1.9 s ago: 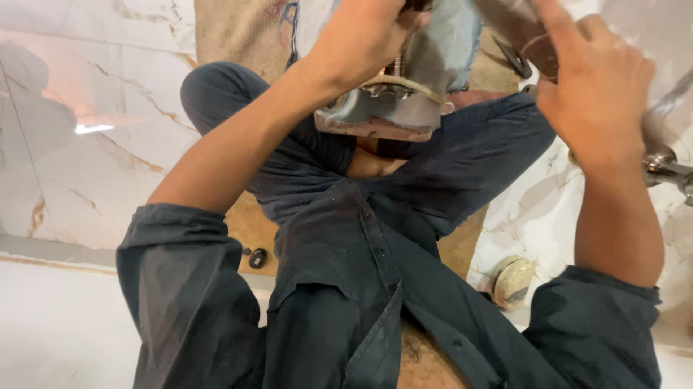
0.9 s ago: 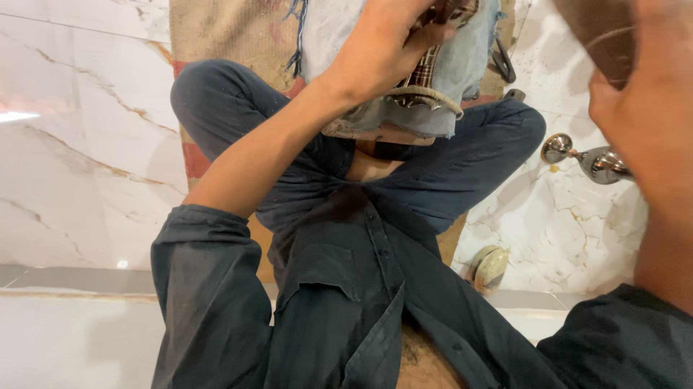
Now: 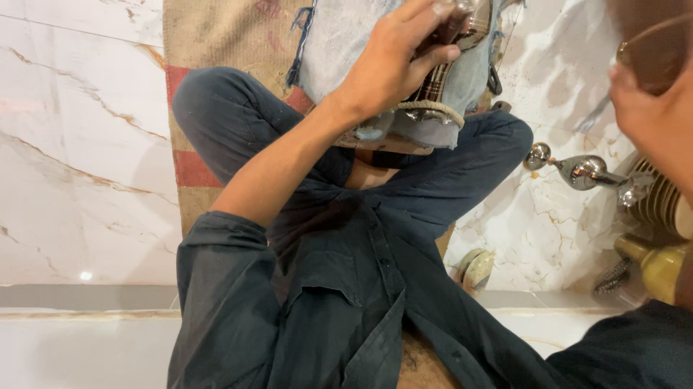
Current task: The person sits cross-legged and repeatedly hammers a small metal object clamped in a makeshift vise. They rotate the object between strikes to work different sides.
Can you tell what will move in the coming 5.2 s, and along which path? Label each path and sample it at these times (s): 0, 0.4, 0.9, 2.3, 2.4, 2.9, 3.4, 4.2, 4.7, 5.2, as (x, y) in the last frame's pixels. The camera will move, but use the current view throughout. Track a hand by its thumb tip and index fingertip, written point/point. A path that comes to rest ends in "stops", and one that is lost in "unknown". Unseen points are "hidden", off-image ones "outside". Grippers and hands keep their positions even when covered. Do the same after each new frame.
wooden striking stick: (650, 38) (613, 49) (545, 63) (605, 58) (569, 46) (567, 38) (663, 38) (613, 23) (561, 106) (526, 121)
small metal chisel: (457, 22) hidden hidden hidden hidden hidden hidden (363, 25) (375, 95) (386, 130)
left hand: (457, 53)/(458, 11) (444, 29)/(435, 1) (427, 31)/(422, 21) (427, 25)/(421, 10) (429, 22)/(421, 11) (438, 21)/(425, 10) (450, 23)/(443, 13) (387, 14)/outside (403, 87)/(400, 115) (408, 129)/(395, 115)
right hand: (610, 87)/(634, 38) (586, 87)/(639, 21) (558, 92)/(565, 69) (576, 68)/(583, 68) (578, 75)/(584, 73) (597, 80)/(606, 74) (620, 81)/(628, 73) (627, 43)/(634, 26) (496, 124)/(568, 110) (466, 144)/(520, 129)

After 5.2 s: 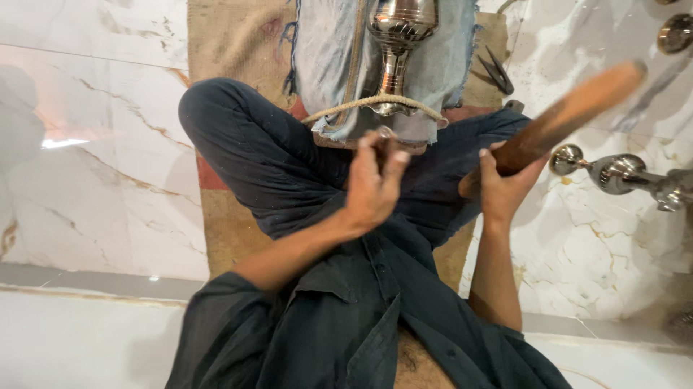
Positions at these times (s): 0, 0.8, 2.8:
wooden striking stick: (550, 128) (523, 66) (684, 35)
small metal chisel: (383, 140) hidden (456, 35)
right hand: (485, 154)/(544, 137) (506, 102)/(547, 47) (651, 79)/(669, 69)

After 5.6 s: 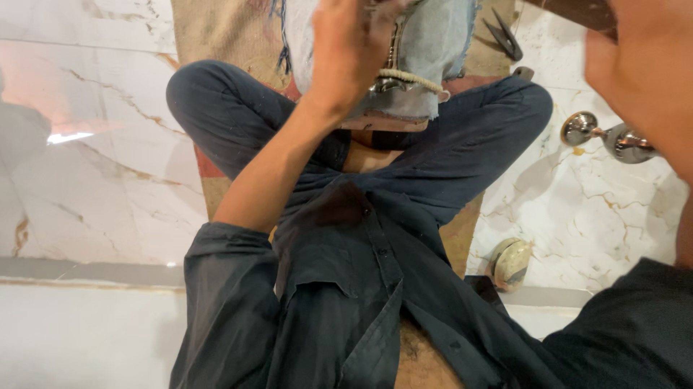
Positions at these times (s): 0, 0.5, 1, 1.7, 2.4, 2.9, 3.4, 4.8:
wooden striking stick: (579, 13) outside outside outside outside outside (458, 158) (457, 174)
small metal chisel: hidden hidden hidden hidden hidden hidden (301, 47) (389, 67)
beige rope loop: (398, 75) (398, 75) (398, 75) (398, 75) (398, 75) (398, 75) (398, 75) (409, 64)
left hand: (394, 1)/outside (427, 3)/outside outside unknown
right hand: (599, 33)/(619, 15) (612, 30)/outside (646, 20)/outside (661, 25)/outside (637, 29)/outside (623, 58)/outside (445, 177)/(477, 148) unknown

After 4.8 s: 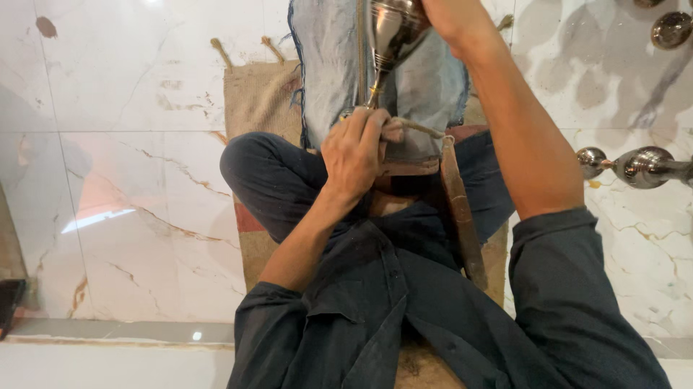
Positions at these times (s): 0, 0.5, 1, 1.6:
small metal chisel: (392, 128) (404, 129) (366, 109) (323, 86)
dark metal dividers: (498, 95) (498, 95) (498, 95) (511, 72)
beige rope loop: (405, 123) (415, 122) (401, 98) (401, 98)
left hand: (385, 132)/(386, 115) (394, 126)/(390, 112) (401, 151)/(393, 129) (365, 100)/(333, 65)

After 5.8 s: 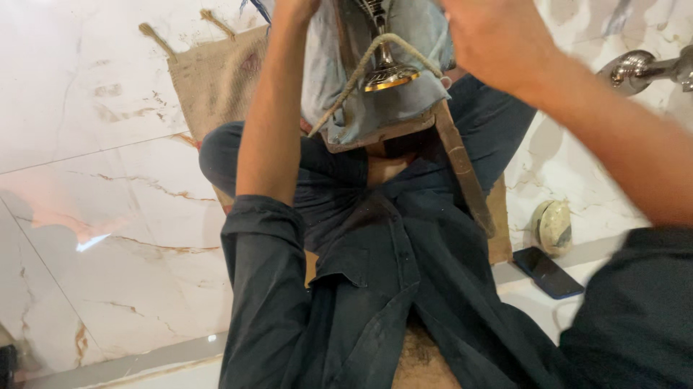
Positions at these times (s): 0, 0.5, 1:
dark metal dividers: hidden (458, 88) (397, 64)
right hand: (448, 27)/outside (444, 98)/(463, 73) (382, 68)/(398, 31)

